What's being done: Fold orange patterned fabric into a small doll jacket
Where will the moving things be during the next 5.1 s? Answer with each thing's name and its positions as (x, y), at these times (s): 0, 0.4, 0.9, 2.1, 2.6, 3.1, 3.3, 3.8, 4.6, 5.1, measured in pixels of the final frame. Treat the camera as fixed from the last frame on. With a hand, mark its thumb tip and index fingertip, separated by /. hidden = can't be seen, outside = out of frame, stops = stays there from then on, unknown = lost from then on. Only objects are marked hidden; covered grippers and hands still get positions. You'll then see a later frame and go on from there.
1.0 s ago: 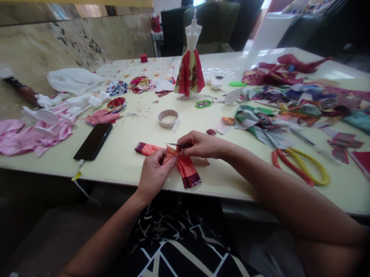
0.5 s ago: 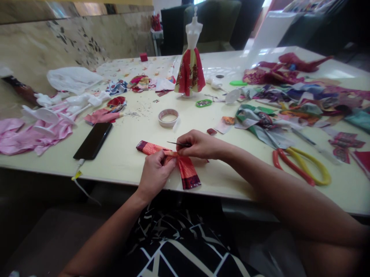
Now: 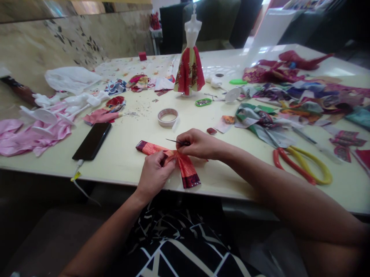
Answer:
small thread snips: (177, 142) (181, 137) (177, 146) (176, 142) (178, 138) (178, 137) (176, 141) (177, 139) (180, 134) (189, 122)
left hand: (175, 160)/(173, 162) (174, 159)/(176, 158) (175, 159)/(168, 166) (173, 159)/(165, 166) (174, 159)/(166, 167) (174, 155)/(170, 164) (173, 156)/(167, 165) (171, 157)/(169, 164) (169, 158)/(174, 154) (168, 154)/(170, 154)
right hand: (184, 151)/(184, 154) (181, 148)/(179, 152) (176, 157)/(181, 159) (174, 154)/(176, 156) (176, 152)/(176, 152) (176, 152)/(177, 152) (174, 154)/(175, 154) (173, 151)/(175, 154) (177, 147)/(177, 149) (176, 136)/(180, 140)

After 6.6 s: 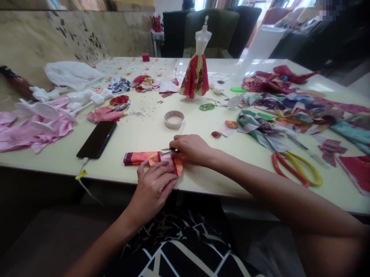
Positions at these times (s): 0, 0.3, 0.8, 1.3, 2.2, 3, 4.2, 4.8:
orange patterned doll jacket: (165, 161) (165, 163) (168, 161) (171, 163) (169, 160) (173, 158) (177, 155) (178, 152)
small thread snips: (171, 150) (173, 147) (182, 143) (210, 161) (185, 165) (190, 159) (185, 174) (189, 169)
left hand: (173, 180)/(179, 178) (163, 201)/(175, 197) (154, 172)/(151, 160) (135, 163)/(142, 157) (156, 178)/(167, 169) (168, 170)/(173, 164) (178, 164)/(175, 166) (181, 166)/(177, 167)
right hand: (173, 153)/(175, 153) (173, 150)/(176, 151) (182, 148)/(182, 148) (212, 159)/(203, 156) (193, 165)/(181, 160) (193, 160)/(190, 162) (189, 177)/(191, 177) (193, 173)/(196, 175)

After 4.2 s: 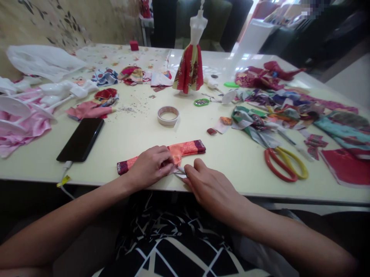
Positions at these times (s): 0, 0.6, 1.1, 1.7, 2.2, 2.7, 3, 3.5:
orange patterned doll jacket: (172, 155) (174, 152) (173, 153) (173, 153) (172, 154) (168, 154) (168, 155) (165, 160)
small thread snips: (182, 174) (186, 169) (195, 165) (198, 159) (190, 151) (180, 152) (197, 135) (220, 145)
left hand: (174, 164)/(171, 167) (178, 167)/(173, 167) (172, 174)/(182, 167) (172, 176)/(182, 168) (170, 177)/(182, 167) (170, 178)/(183, 167) (170, 179)/(182, 170) (141, 171)/(148, 164)
right hand: (186, 178)/(188, 177) (190, 173)/(192, 174) (196, 170)/(200, 170) (198, 162)/(201, 162) (190, 154)/(194, 153) (182, 152)/(185, 152) (197, 138)/(200, 139) (219, 148)/(224, 146)

